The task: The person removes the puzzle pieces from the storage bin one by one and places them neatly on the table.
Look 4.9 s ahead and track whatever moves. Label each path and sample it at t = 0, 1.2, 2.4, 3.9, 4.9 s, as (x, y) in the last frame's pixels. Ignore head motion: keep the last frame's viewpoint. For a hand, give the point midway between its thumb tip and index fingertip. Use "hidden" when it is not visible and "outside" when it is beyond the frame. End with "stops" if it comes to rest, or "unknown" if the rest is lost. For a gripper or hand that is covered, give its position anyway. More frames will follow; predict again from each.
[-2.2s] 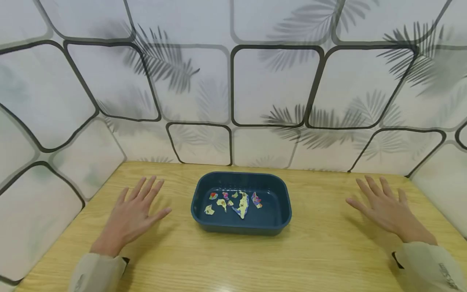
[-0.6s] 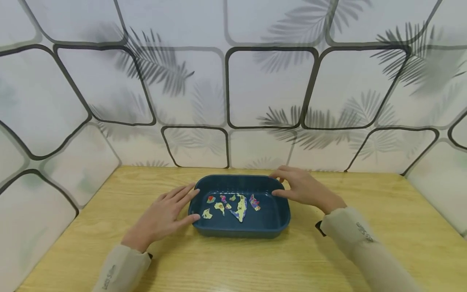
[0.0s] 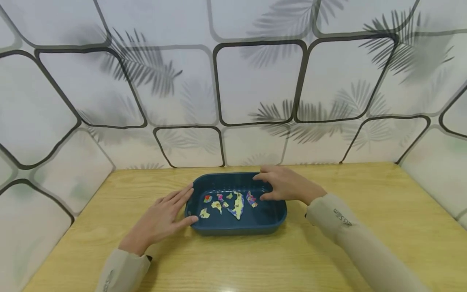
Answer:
purple and pink puzzle piece: (251, 199) (251, 199) (250, 200) (250, 199) (270, 179)
right hand: (257, 190) (253, 203) (251, 202) (251, 201) (271, 180)

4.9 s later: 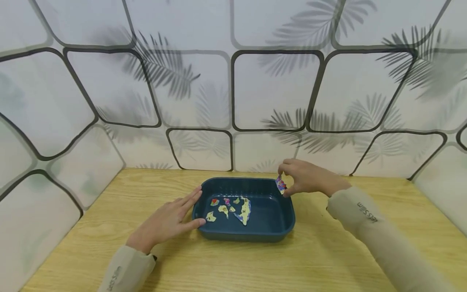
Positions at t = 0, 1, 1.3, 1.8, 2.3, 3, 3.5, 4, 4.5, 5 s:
purple and pink puzzle piece: (281, 186) (303, 197) (308, 201) stops
right hand: (281, 187) (304, 199) (309, 203) (311, 196) (299, 184) (265, 183) (251, 194) (245, 197) (244, 204) (244, 208)

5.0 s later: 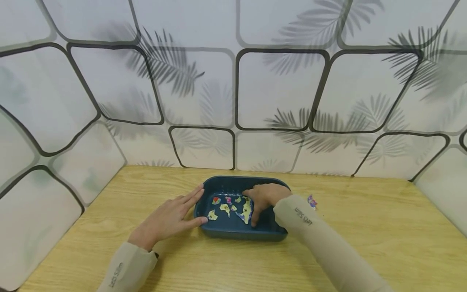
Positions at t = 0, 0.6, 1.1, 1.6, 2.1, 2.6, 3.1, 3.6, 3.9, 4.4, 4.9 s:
large yellow and blue puzzle piece: (247, 211) (247, 211) (247, 211) (246, 211) (246, 211) (245, 205) (253, 193) (267, 191) (278, 193) (290, 193) (309, 194)
right hand: (246, 208) (244, 210) (242, 209) (242, 209) (243, 211) (241, 205) (249, 193) (262, 190) (273, 192) (286, 192) (304, 193)

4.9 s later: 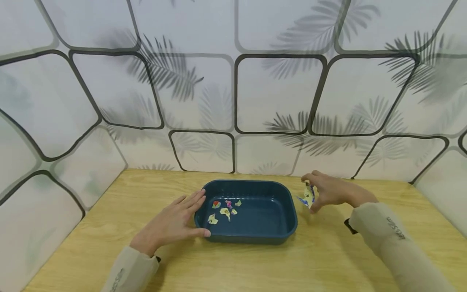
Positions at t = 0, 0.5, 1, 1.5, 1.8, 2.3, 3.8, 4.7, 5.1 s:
large yellow and blue puzzle piece: (309, 196) (320, 199) (325, 203) (329, 206) stops
right hand: (304, 196) (316, 199) (324, 204) (328, 206) (329, 202) (312, 189) (258, 188) (236, 200) (231, 205)

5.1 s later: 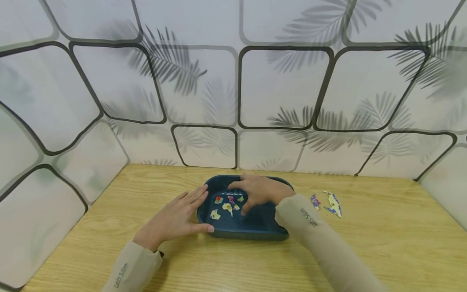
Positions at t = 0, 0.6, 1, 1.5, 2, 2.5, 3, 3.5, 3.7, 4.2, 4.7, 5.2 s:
small yellow tapered puzzle piece: (228, 208) (228, 208) (228, 208) (228, 208) (228, 208) (228, 208) (228, 208) (228, 208) (228, 208) (228, 208) (226, 207) (230, 199)
right hand: (234, 201) (228, 207) (228, 208) (228, 210) (226, 211) (225, 210) (227, 210) (226, 212) (226, 212) (225, 211) (224, 211) (228, 204)

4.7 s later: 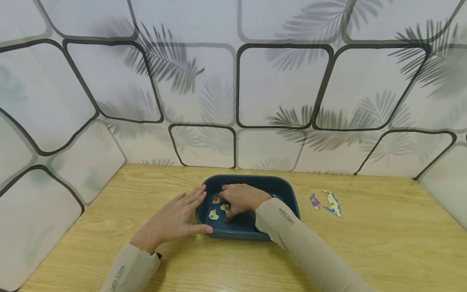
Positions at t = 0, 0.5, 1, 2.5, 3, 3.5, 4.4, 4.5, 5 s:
small yellow tapered puzzle piece: (225, 208) (229, 199) (241, 192) (281, 184) (292, 182) (299, 186) (332, 192) (335, 193) (348, 198)
right hand: (222, 211) (227, 204) (239, 197) (279, 188) (290, 188) (297, 191) (330, 196) (333, 197) (348, 205)

